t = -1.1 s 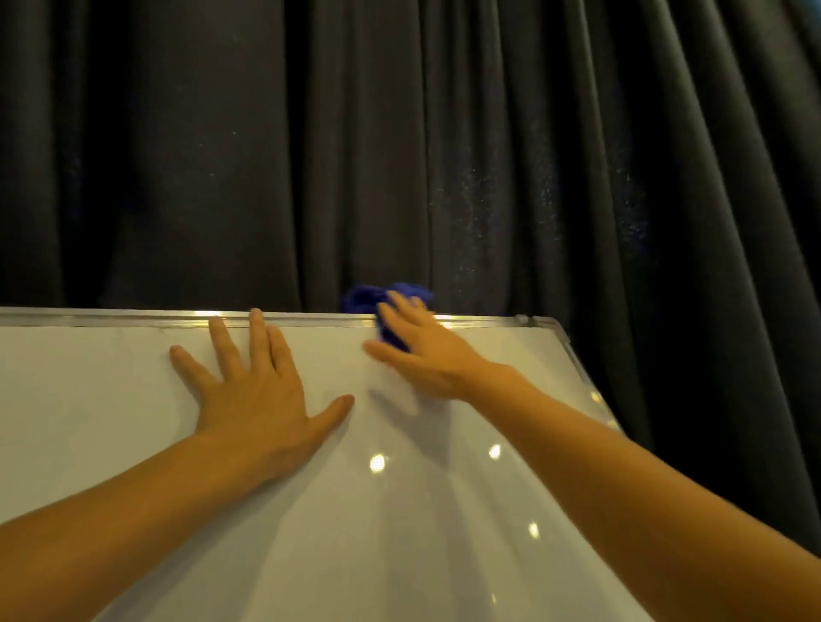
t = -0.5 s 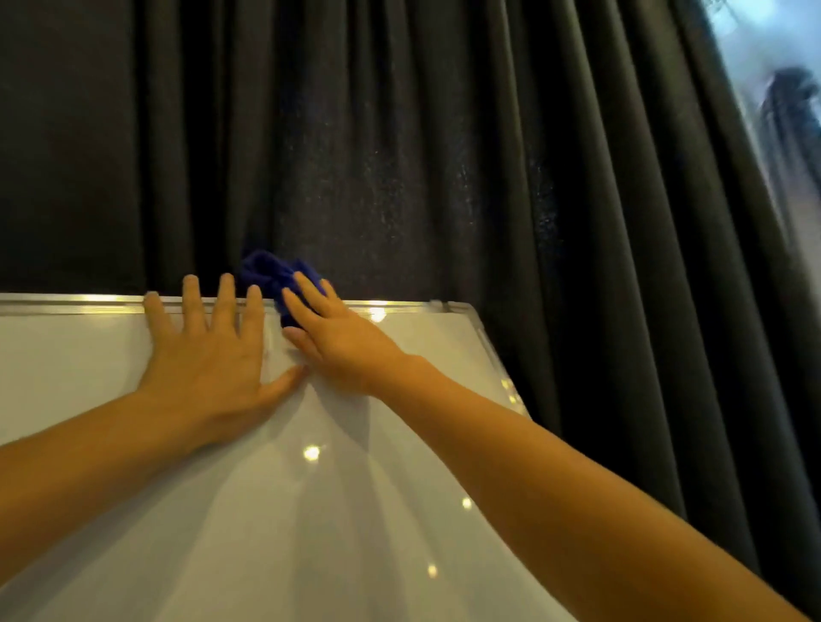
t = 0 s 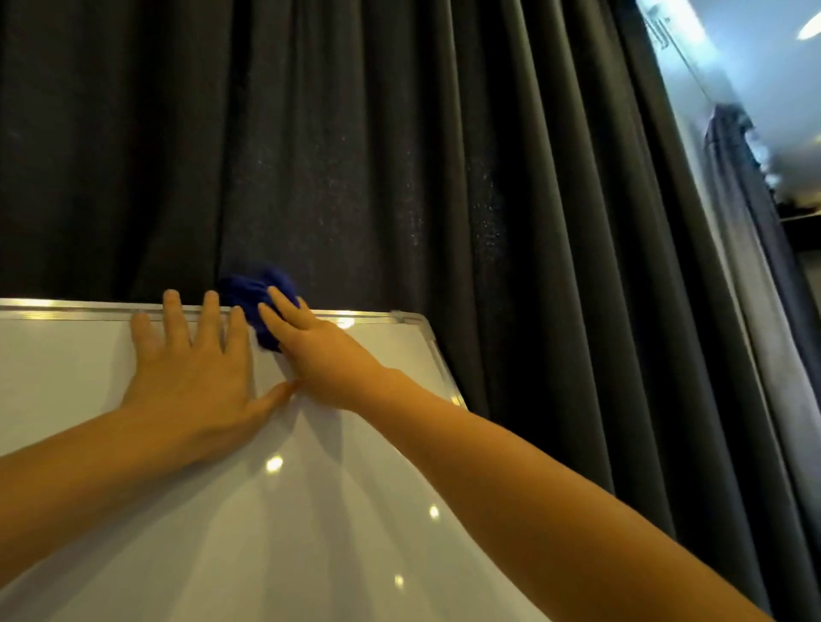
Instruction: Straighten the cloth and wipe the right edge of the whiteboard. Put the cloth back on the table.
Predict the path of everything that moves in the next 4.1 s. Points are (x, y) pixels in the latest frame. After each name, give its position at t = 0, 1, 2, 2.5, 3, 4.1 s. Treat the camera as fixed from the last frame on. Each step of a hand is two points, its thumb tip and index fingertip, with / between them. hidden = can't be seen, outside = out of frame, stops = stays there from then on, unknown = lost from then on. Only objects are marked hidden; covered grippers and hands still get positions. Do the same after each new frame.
blue cloth: (260, 301) (414, 318) hidden hidden hidden outside
left hand: (293, 377)/(234, 302) (325, 414)/(279, 332) unknown
right hand: (292, 358)/(273, 304) (447, 355)/(436, 346) unknown

